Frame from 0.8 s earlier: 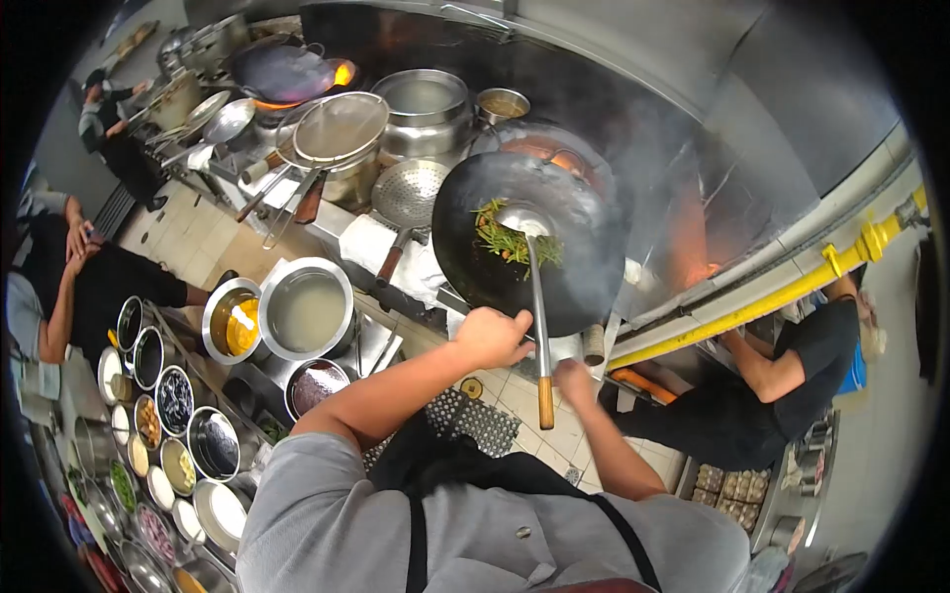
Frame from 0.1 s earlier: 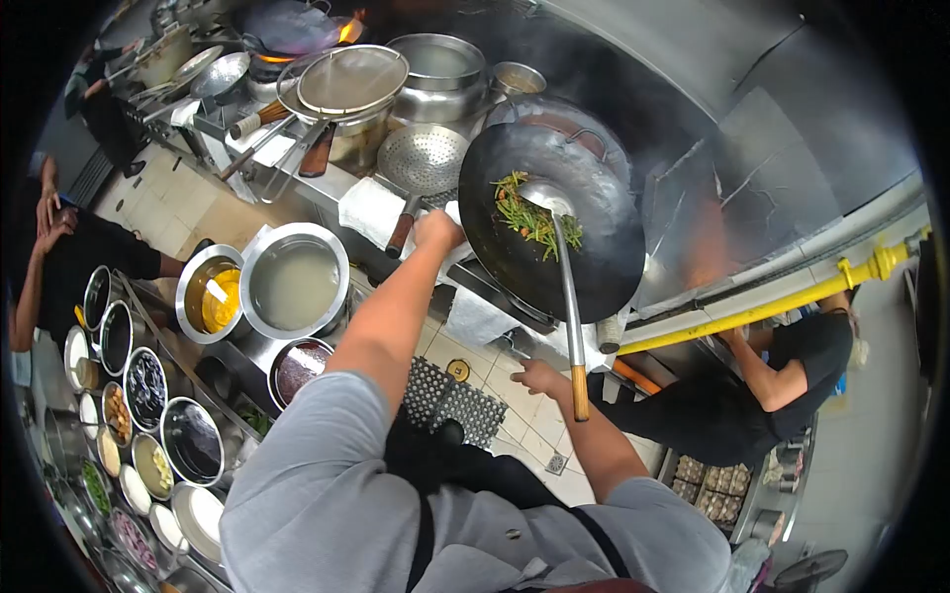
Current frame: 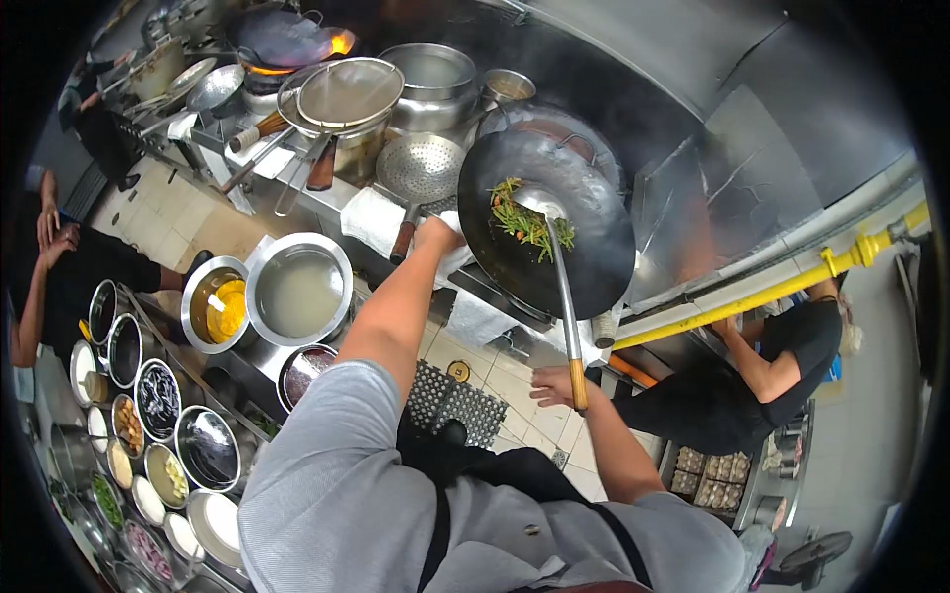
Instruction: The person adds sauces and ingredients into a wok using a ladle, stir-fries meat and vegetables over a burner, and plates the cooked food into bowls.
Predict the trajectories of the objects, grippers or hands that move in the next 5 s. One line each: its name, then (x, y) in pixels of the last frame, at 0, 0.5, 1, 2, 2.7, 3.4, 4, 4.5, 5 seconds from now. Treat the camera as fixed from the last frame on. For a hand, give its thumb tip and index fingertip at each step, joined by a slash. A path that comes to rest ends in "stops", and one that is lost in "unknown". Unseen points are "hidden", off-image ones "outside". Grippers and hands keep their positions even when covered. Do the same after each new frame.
black wok: (546, 222) (546, 222) (546, 222) (551, 220) (552, 195) (557, 183) (556, 199) (581, 346) (580, 503)
metal ladle with wooden handle: (564, 289) (564, 289) (564, 289) (567, 290) (622, 262) (634, 209) (598, 247) (634, 482) (580, 582)
white cloth: (450, 225) (463, 337) (514, 361) (520, 309) (545, 258) (541, 227) (526, 249) (501, 437) (558, 493)
stir-fried green beans: (525, 222) (525, 222) (525, 222) (534, 225) (545, 204) (557, 164) (538, 196) (595, 369) (592, 514)
left hand: (461, 240)/(438, 233) (458, 311)/(479, 318) (503, 324)/(524, 329) (511, 281)/(527, 295) (547, 239)/(560, 247) (548, 212)/(557, 222) (534, 234)/(539, 242) (523, 420)/(525, 436) (572, 494)/(564, 502)
right hand: (540, 372)/(533, 374) (579, 329)/(584, 334) (542, 383)/(546, 336) (576, 338)/(591, 318) (637, 330)/(637, 303) (644, 228)/(639, 230) (616, 262)/(613, 270) (649, 512)/(639, 514) outside

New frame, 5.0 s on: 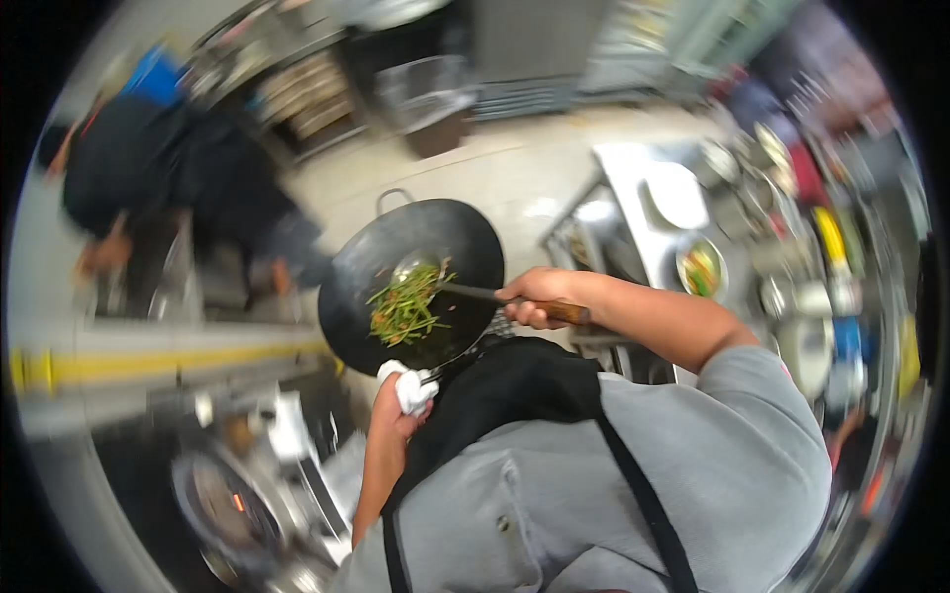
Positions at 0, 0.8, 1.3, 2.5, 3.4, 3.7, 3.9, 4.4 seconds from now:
black wok: (411, 288) (497, 224) (489, 227) (432, 197) (476, 254) (469, 250) (463, 257) (447, 267)
metal ladle with wooden handle: (482, 294) (580, 298) (716, 277) (521, 221) (679, 276) (694, 268) (702, 268) (700, 251)
white cloth: (410, 387) (430, 324) (428, 328) (437, 269) (449, 325) (443, 322) (441, 326) (407, 342)
stir-fried green beans: (407, 304) (495, 211) (695, 185) (645, 191) (643, 167) (665, 194) stops
left hand: (401, 368)/(414, 369) (438, 309)/(446, 315) (431, 308)/(441, 313) (435, 254)/(445, 257) (451, 308)/(458, 312) (446, 304)/(452, 309) (442, 307)/(449, 312) (413, 313)/(420, 322)
right hand: (500, 298)/(513, 309) (611, 334)/(607, 345) (714, 326)/(717, 311) (540, 249)/(541, 254) (696, 341)/(684, 323) (683, 315)/(694, 300) (687, 321)/(702, 305) (694, 332)/(702, 305)

